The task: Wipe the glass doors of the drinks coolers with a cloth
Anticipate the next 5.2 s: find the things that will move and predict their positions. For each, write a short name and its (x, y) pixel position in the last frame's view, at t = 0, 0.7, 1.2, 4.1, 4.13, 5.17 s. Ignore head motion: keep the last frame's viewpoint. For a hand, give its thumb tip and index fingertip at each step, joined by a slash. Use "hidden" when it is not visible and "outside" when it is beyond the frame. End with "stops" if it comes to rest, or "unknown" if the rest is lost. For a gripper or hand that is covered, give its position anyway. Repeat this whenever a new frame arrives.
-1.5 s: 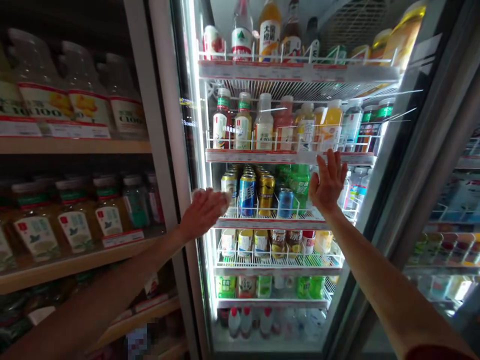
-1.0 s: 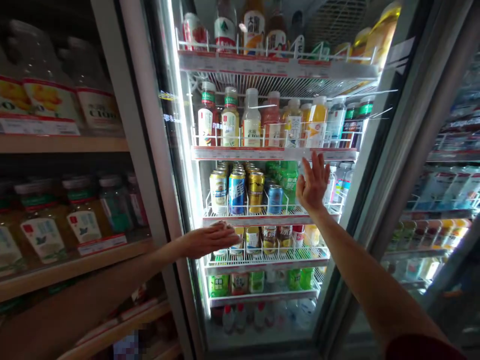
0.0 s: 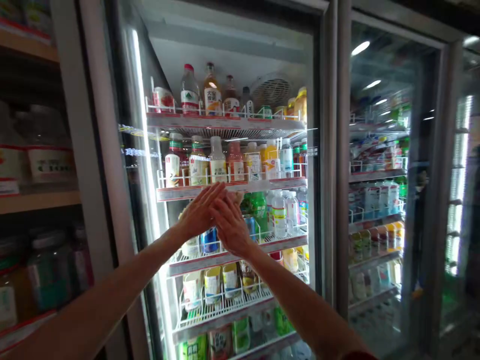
crumpled off-white cloth: (227, 198) (246, 179) (284, 208) (280, 212) (284, 205) hidden
left hand: (221, 212)/(225, 190) (199, 209)/(191, 186) (211, 219)/(200, 197) (248, 289)/(243, 268) (243, 287)/(239, 266) (218, 329)/(213, 307)
right hand: (216, 229)/(207, 211) (234, 193)/(237, 174) (273, 220)/(280, 205) (271, 233)/(266, 218) (274, 229)/(271, 214) unknown

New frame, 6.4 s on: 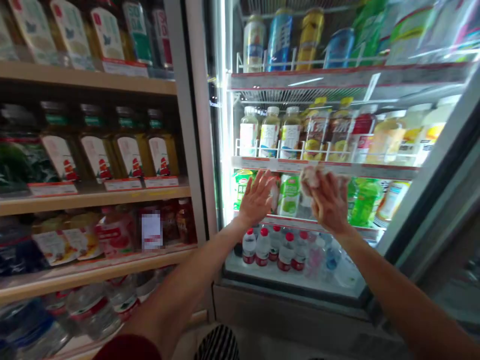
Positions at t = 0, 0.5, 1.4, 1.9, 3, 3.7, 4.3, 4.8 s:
crumpled off-white cloth: (319, 182) (306, 174) hidden hidden (258, 157) (247, 143) (360, 194) (359, 216)
left hand: (272, 197)/(278, 179) (316, 184)/(322, 165) unknown
right hand: (312, 196)/(308, 178) (329, 193)/(330, 176) (333, 192)/(337, 175) (336, 193)/(338, 176) (337, 193)/(340, 175) (339, 200)/(338, 181) (392, 221)/(386, 200) (398, 227)/(396, 205)

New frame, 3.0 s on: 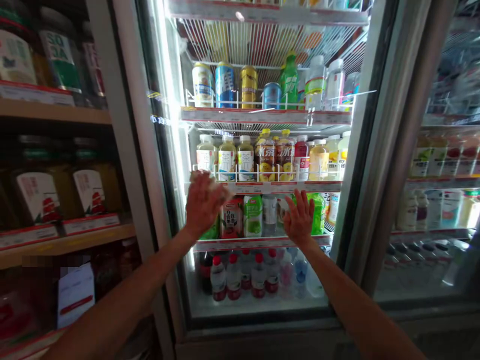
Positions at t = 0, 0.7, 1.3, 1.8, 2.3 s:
crumpled off-white cloth: (209, 187) (195, 175) (303, 210) (304, 230) (260, 201)
left hand: (219, 201)/(224, 189) (222, 197)/(219, 176) (304, 222)/(316, 216) (303, 225)/(313, 220) (265, 224)/(267, 203)
right hand: (287, 211)/(285, 196) (289, 217)/(285, 201) (329, 230)/(322, 212) (333, 234)/(328, 216) (265, 223)/(262, 207)

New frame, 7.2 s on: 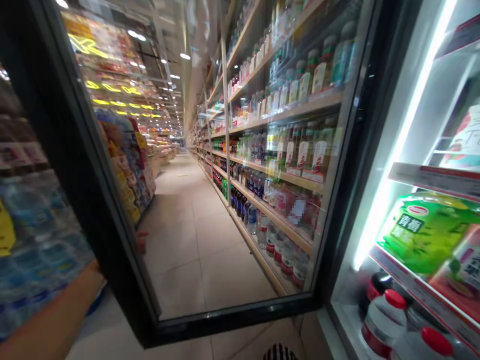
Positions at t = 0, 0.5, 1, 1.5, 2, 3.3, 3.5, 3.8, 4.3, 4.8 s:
crumpled off-white cloth: hidden (277, 175) (194, 192) (188, 216) (342, 191) (261, 222) (336, 221) (289, 230) (301, 232) (263, 243)
black-framed glass cooler door: hidden (213, 57) (218, 19) stops

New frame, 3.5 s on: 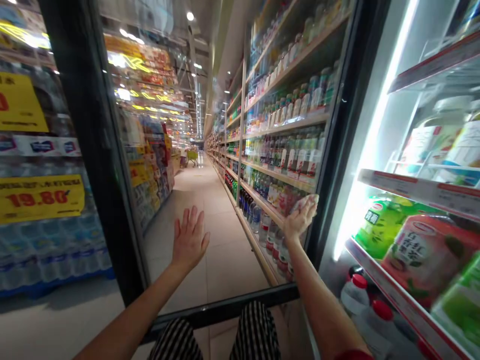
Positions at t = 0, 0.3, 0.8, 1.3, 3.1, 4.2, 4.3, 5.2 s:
crumpled off-white cloth: (305, 208) (272, 213) (280, 215) (252, 221) hidden (231, 231) (225, 200) (236, 209)
left hand: (207, 233)/(203, 213) (208, 242)/(207, 222) (218, 256)/(222, 237) (249, 239)/(251, 230) unknown
right hand: (283, 216)/(293, 203) (269, 226)/(268, 211) (261, 230)/(266, 216) (259, 245)/(255, 232) (254, 256)/(245, 249) (255, 256)/(245, 247) (253, 248)/(245, 236) (252, 219)/(246, 208)

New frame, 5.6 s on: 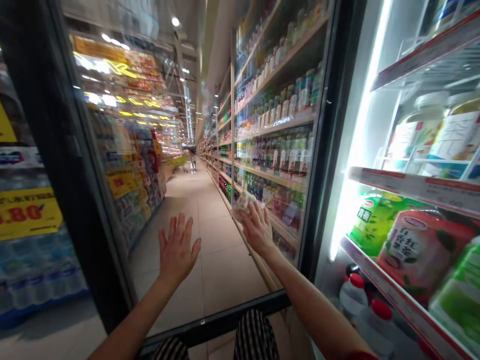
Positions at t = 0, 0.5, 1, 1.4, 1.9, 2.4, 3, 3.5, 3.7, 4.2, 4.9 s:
crumpled off-white cloth: (246, 208) (286, 224) (273, 244) (249, 239) (195, 249) (163, 220) (125, 208) (221, 150) (239, 156) (307, 149) (268, 99)
left hand: (199, 238)/(193, 218) (196, 254)/(195, 234) (177, 288)/(173, 266) (174, 287)/(171, 264) (161, 280)/(154, 258) (139, 281)/(127, 259) (117, 241)/(99, 217) (157, 193)/(146, 169) (173, 193)/(166, 170) (188, 177)/(179, 151) (142, 137)/(137, 113)
right hand: (259, 215)/(256, 201) (262, 241)/(267, 226) (258, 259)/(266, 244) (236, 261)/(239, 243) (204, 258)/(196, 243) (166, 255)/(148, 243) (140, 212)/(121, 203) (211, 175)/(205, 158) (235, 176)/(231, 162) (284, 165)/(293, 151) (241, 124)/(241, 102)

